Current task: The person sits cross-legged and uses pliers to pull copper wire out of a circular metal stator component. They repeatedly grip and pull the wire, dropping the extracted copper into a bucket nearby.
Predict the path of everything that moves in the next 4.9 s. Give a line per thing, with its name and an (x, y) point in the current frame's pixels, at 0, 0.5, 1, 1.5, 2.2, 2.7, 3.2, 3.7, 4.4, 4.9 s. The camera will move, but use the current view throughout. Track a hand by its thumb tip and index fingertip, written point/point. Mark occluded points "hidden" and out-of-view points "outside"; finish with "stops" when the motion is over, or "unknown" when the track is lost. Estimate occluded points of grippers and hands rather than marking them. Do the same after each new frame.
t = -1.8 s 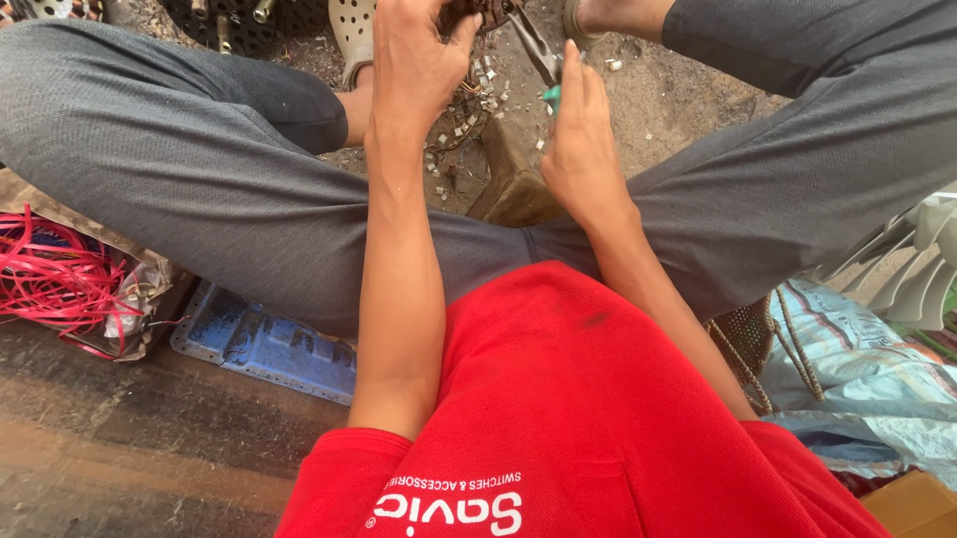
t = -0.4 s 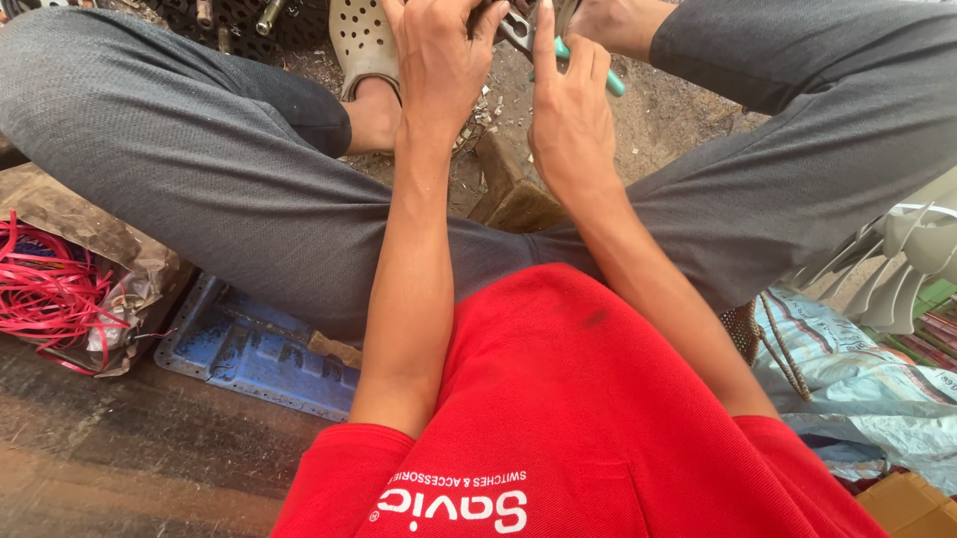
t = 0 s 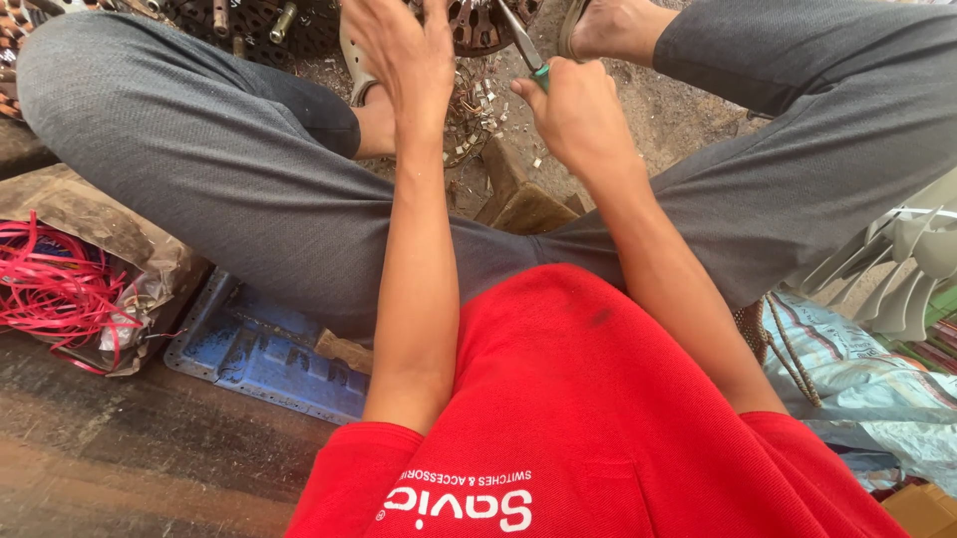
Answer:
green-handled pliers: (538, 69) (500, 85) (536, 51) (494, 86) (550, 72) (573, 77) (557, 137) (564, 146) (526, 154) (638, 91)
round slotted metal stator with white writing: (476, 12) (469, 4) outside outside outside outside stops
small clump of copper wire: hidden hidden hidden hidden hidden outside (555, 36) hidden hidden hidden
left hand: outside outside outside outside outside outside (549, 10)/outside unknown
right hand: (515, 86)/(545, 97) (513, 70)/(474, 102) (538, 77)/(554, 32) (523, 79)/(483, 105) (547, 89)/(556, 98) (590, 93)/(552, 120) (570, 186)/(543, 162) (568, 190)/(547, 163) (520, 153)/(523, 153) (580, 100)/(596, 74)

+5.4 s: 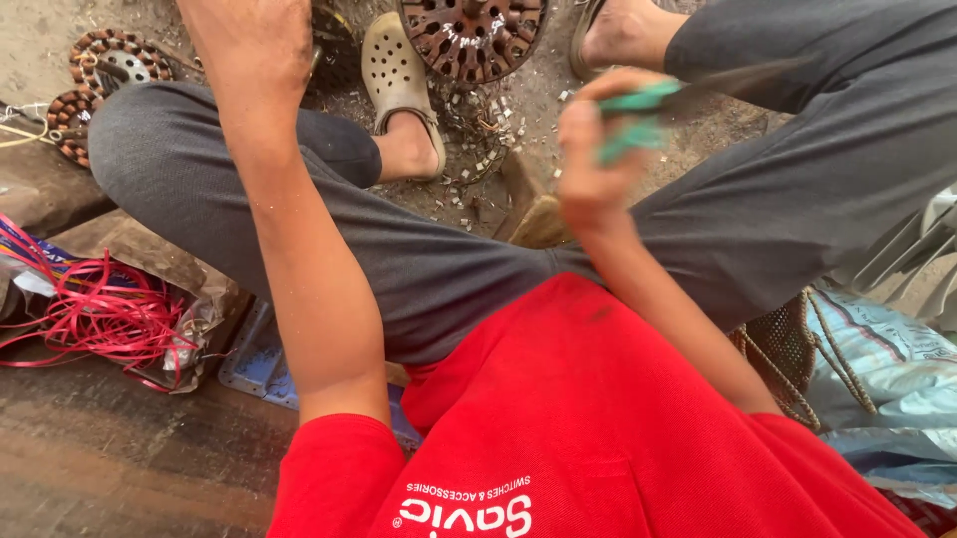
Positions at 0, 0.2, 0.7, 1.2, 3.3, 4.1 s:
green-handled pliers: (661, 108) (493, 167) (515, 128) (487, 156) (568, 157) (574, 135)
right hand: (559, 112)/(567, 96) (499, 192)/(513, 176) (506, 173)/(523, 170) (482, 201)/(487, 199) (590, 226)/(550, 231) (550, 187)/(542, 150)

